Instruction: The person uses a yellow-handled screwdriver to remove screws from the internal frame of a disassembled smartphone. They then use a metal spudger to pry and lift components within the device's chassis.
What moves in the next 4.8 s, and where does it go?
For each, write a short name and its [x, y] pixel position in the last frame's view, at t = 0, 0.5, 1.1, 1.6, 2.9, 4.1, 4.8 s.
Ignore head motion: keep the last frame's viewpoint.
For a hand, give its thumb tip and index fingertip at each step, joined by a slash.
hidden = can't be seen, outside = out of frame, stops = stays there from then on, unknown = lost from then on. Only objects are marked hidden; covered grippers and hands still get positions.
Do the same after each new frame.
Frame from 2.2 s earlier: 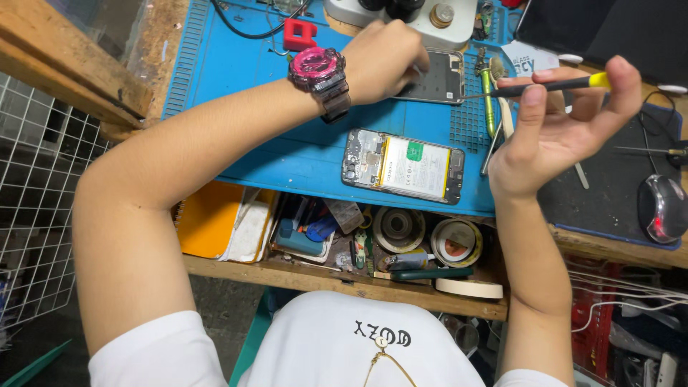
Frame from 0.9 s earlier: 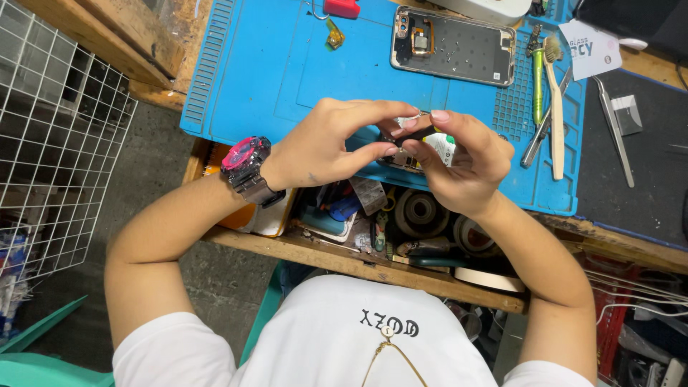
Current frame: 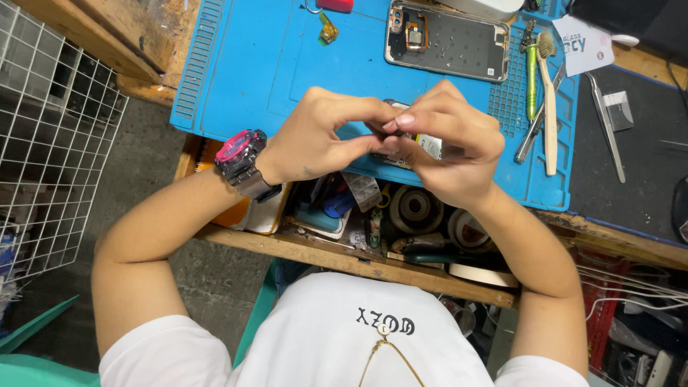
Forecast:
black and yellow precision screwdriver: [396, 129] [387, 122] [395, 116] [388, 124] [388, 122] [409, 112] [456, 117]
left hand: [379, 140]/[400, 117] [382, 142]/[393, 109] [392, 144]/[397, 118] [397, 150]/[389, 124] [377, 141]/[385, 126] [375, 154]/[379, 137] [378, 150]/[376, 138]
right hand: [383, 145]/[397, 119] [385, 131]/[391, 108] [389, 127]/[391, 102] [380, 139]/[387, 113] [387, 132]/[385, 107] [397, 122]/[420, 88] [442, 127]/[469, 96]

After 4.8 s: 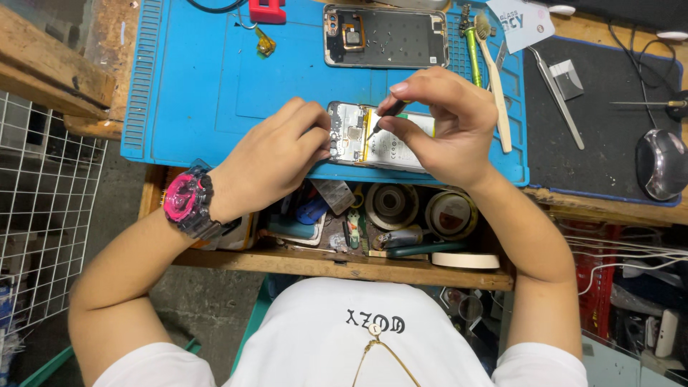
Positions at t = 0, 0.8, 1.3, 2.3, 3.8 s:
black and yellow precision screwdriver: [390, 112] [425, 118] [427, 119] [422, 123] [428, 127]
left hand: [328, 155]/[323, 143] [315, 157]/[321, 135] [316, 159]/[328, 148] [351, 124]/[348, 108] [363, 90]/[365, 75]
right hand: [382, 123]/[395, 90] [421, 123]/[451, 90] [420, 126]/[450, 90] [416, 129]/[445, 89] [405, 141]/[456, 93]

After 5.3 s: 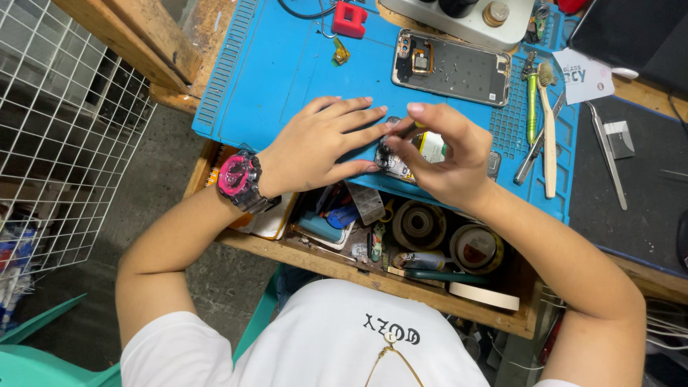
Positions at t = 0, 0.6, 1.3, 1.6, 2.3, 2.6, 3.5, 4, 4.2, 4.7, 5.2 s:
black and yellow precision screwdriver: [402, 131] [399, 130] [391, 129] [393, 129] [403, 114] [403, 120] [402, 127] [402, 129] [404, 128] [486, 154] [552, 178]
left hand: [375, 170]/[391, 125] [386, 146]/[395, 105] [384, 142]/[391, 118] [382, 144]/[394, 126] [386, 139]/[388, 129] [386, 139]/[392, 123] [384, 149]/[388, 133] [379, 150]/[394, 128] [380, 147]/[393, 129] [379, 153]/[392, 138] [437, 95]/[455, 80]
right hand: [392, 143]/[415, 104] [384, 144]/[404, 105] [384, 138]/[391, 106] [381, 139]/[394, 104] [397, 135]/[405, 82] [391, 135]/[401, 91] [389, 142]/[401, 102] [405, 139]/[404, 104] [404, 139]/[405, 106] [468, 160]/[512, 143] [532, 178]/[595, 166]

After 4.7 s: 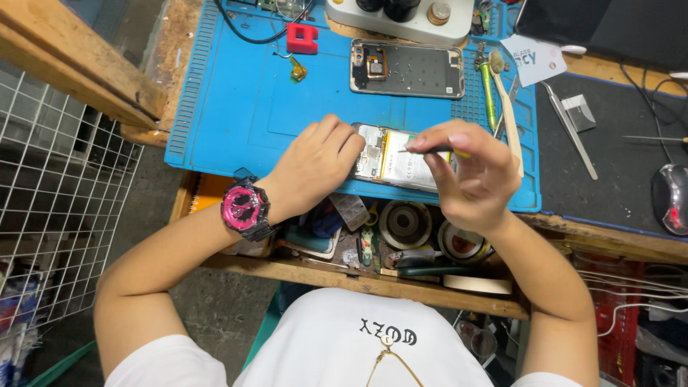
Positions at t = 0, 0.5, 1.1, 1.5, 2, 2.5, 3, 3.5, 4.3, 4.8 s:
black and yellow precision screwdriver: [436, 148] [505, 162] [471, 129] [398, 121] [386, 124] [381, 124] [374, 133] [371, 139] stops
left hand: [346, 161]/[355, 145] [392, 99]/[405, 83] [427, 69]/[430, 66] [355, 156]/[360, 143] [349, 181]/[356, 155] [353, 177]/[354, 160] [360, 154]/[369, 107] [357, 149]/[376, 116] [367, 148]/[371, 131] [365, 151]/[364, 137]
right hand: [425, 156]/[453, 135] [488, 165]/[538, 146] [458, 137]/[497, 107] [395, 131]/[412, 90] [381, 134]/[391, 93] [368, 132]/[382, 91] [376, 145]/[372, 114] [366, 150]/[369, 122] [373, 145]/[367, 121] [371, 143]/[362, 125]

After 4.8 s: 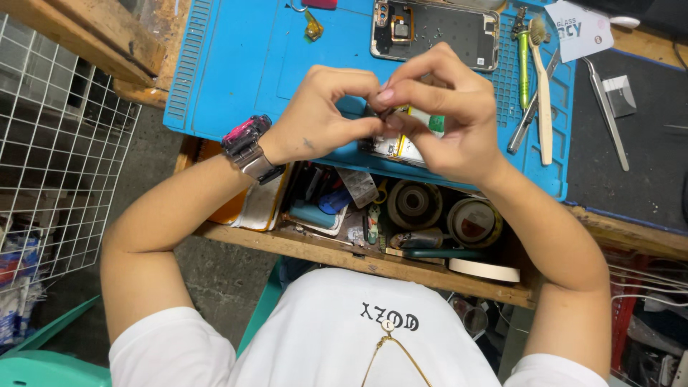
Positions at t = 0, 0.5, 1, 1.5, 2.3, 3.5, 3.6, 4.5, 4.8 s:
black and yellow precision screwdriver: [387, 111] [392, 102] [395, 101] [393, 104] [395, 101] [406, 106] [405, 106] [527, 123] [527, 124]
right hand: [390, 118]/[382, 98] [394, 109]/[389, 82] [397, 111]/[392, 77] [395, 116]/[388, 82] [388, 112]/[388, 78] [385, 124]/[398, 79] [386, 120]/[400, 80] [494, 131]/[572, 104] [499, 128]/[577, 100]

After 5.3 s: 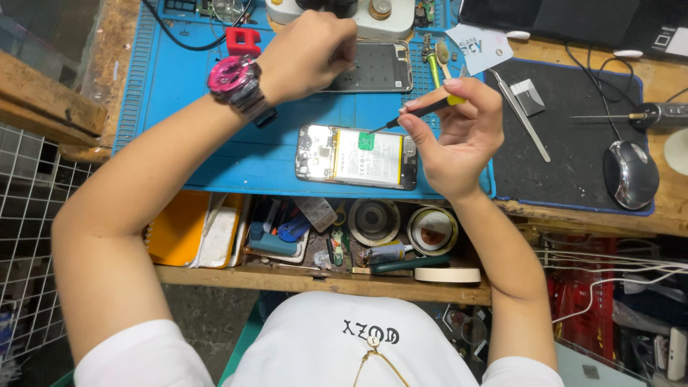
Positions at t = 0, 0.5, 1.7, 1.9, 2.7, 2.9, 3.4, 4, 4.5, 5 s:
black and yellow precision screwdriver: [423, 111] [415, 106] [322, 114] [329, 111] [303, 104] [302, 102] [301, 100] [297, 110] [293, 101] [297, 108]
left hand: [346, 66]/[343, 56] [359, 59]/[373, 39] [287, 172]/[293, 151] [285, 173]/[285, 156] [281, 166]/[278, 143] [274, 135]/[272, 98] [294, 123]/[311, 71] [306, 127]/[311, 69] [301, 128]/[310, 54] [316, 131]/[314, 94]
right hand: [402, 117]/[449, 83] [396, 111]/[439, 81] [315, 123]/[317, 89] [320, 121]/[325, 84] [294, 114]/[291, 71] [294, 112]/[292, 69] [290, 114]/[287, 70] [298, 121]/[287, 86] [299, 112]/[281, 83] [296, 123]/[283, 93]

